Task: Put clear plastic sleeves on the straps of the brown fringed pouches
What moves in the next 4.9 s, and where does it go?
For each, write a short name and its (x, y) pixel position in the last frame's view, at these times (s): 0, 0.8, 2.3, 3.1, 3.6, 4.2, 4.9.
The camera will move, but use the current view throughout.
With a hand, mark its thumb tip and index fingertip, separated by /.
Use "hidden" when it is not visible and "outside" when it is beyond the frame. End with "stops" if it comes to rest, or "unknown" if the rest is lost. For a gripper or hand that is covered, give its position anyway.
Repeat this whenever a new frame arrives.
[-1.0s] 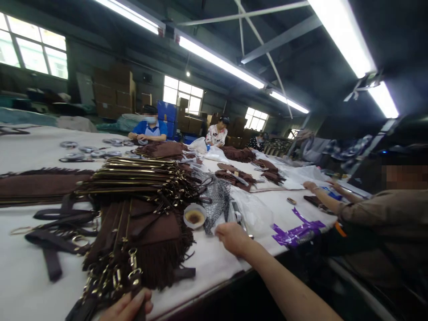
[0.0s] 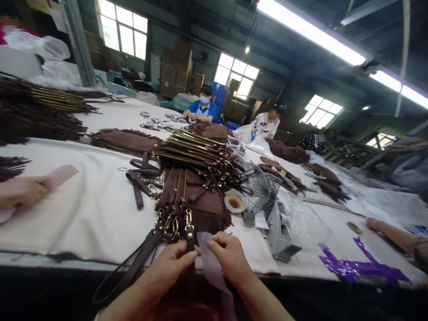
long clear plastic sleeve: (213, 267) (212, 292) (198, 260) (187, 255) (182, 251) (181, 251) (165, 253)
left hand: (200, 253)/(202, 254) (192, 243)/(195, 241) (183, 211)/(185, 217) (180, 212)/(185, 214) (182, 204)/(184, 208) (182, 241)/(180, 242) (173, 243)/(175, 255)
right hand: (208, 242)/(207, 249) (207, 270)/(205, 275) (193, 219)/(190, 226) (188, 214)/(185, 220) (187, 217)/(183, 225) (177, 229)/(176, 230) (189, 215)/(193, 217)

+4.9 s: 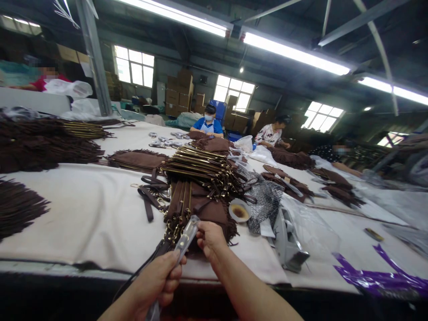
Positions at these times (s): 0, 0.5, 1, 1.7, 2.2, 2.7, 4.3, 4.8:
long clear plastic sleeve: (175, 259) (175, 258) (169, 268) (154, 300) (161, 288) (166, 267) (186, 238) hidden
left hand: (181, 247)/(184, 261) (180, 245)/(184, 261) (181, 248)/(184, 260) (170, 269)/(176, 280) (184, 245)/(185, 256) (177, 245)/(181, 260) (188, 241)/(187, 255) unknown
right hand: (196, 223)/(199, 226) (204, 223)/(203, 226) (207, 221)/(205, 221) (189, 238)/(182, 236) (190, 238)/(184, 236) (203, 219)/(197, 218) (291, 238)/(287, 234) (304, 241)/(304, 244)

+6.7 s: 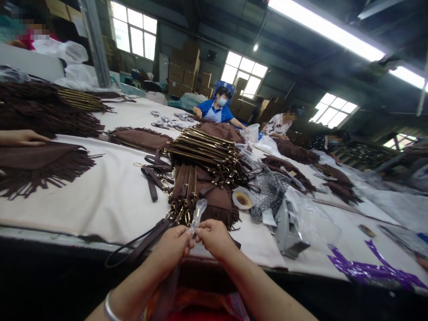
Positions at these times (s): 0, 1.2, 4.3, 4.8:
brown fringed pouch with wrist strap: (211, 201) (212, 198) (231, 193) (231, 193)
long clear plastic sleeve: (185, 245) (193, 231) hidden hidden
left hand: (194, 229)/(194, 241) (199, 244)/(201, 241) unknown
right hand: (195, 230)/(196, 232) (189, 221)/(190, 227) (304, 221)/(307, 220) (317, 221)/(317, 222)

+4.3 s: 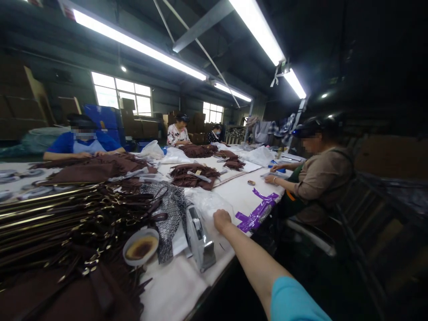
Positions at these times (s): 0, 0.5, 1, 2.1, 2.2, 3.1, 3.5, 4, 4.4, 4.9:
brown fringed pouch with wrist strap: (74, 290) (74, 290) outside outside outside outside outside outside outside outside
short clear plastic sleeve: hidden (219, 216) outside outside outside hidden hidden hidden hidden outside
right hand: (212, 219)/(215, 215) (217, 213)/(219, 214) outside outside outside outside outside outside unknown

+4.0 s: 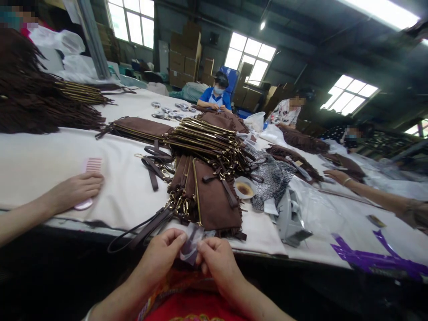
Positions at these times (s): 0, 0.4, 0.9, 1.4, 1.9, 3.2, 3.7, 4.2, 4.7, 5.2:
brown fringed pouch with wrist strap: (216, 198) (217, 199) (215, 193) (216, 189) (216, 189) hidden hidden (211, 199) (217, 196) (218, 195)
short clear plastic sleeve: (191, 247) (190, 244) (193, 240) (196, 242) (198, 246) hidden hidden (209, 239) (198, 245) (197, 244)
left hand: (190, 234)/(188, 244) (195, 227)/(192, 238) (193, 227)/(197, 232) (192, 229)/(198, 229) (191, 229)/(193, 238) unknown
right hand: (196, 239)/(199, 257) (194, 242)/(193, 258) (195, 233)/(195, 234) (196, 225)/(193, 225) (198, 229)/(200, 232) (336, 223)/(334, 219) (312, 220)/(312, 225) (288, 245)/(291, 253) (196, 226)/(200, 239) (194, 229)/(195, 238)

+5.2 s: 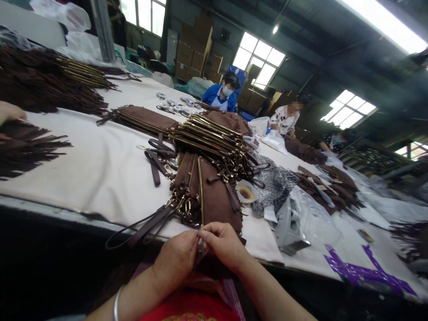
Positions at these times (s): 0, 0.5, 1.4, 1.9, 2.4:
left hand: (199, 241)/(200, 248) (195, 242)/(196, 249) (194, 242)/(195, 250) (202, 233)/(199, 245) (201, 232)/(194, 241)
right hand: (200, 232)/(199, 241) (201, 231)/(204, 245) (205, 240)/(200, 243) (206, 239)/(201, 240) (208, 237)/(205, 246)

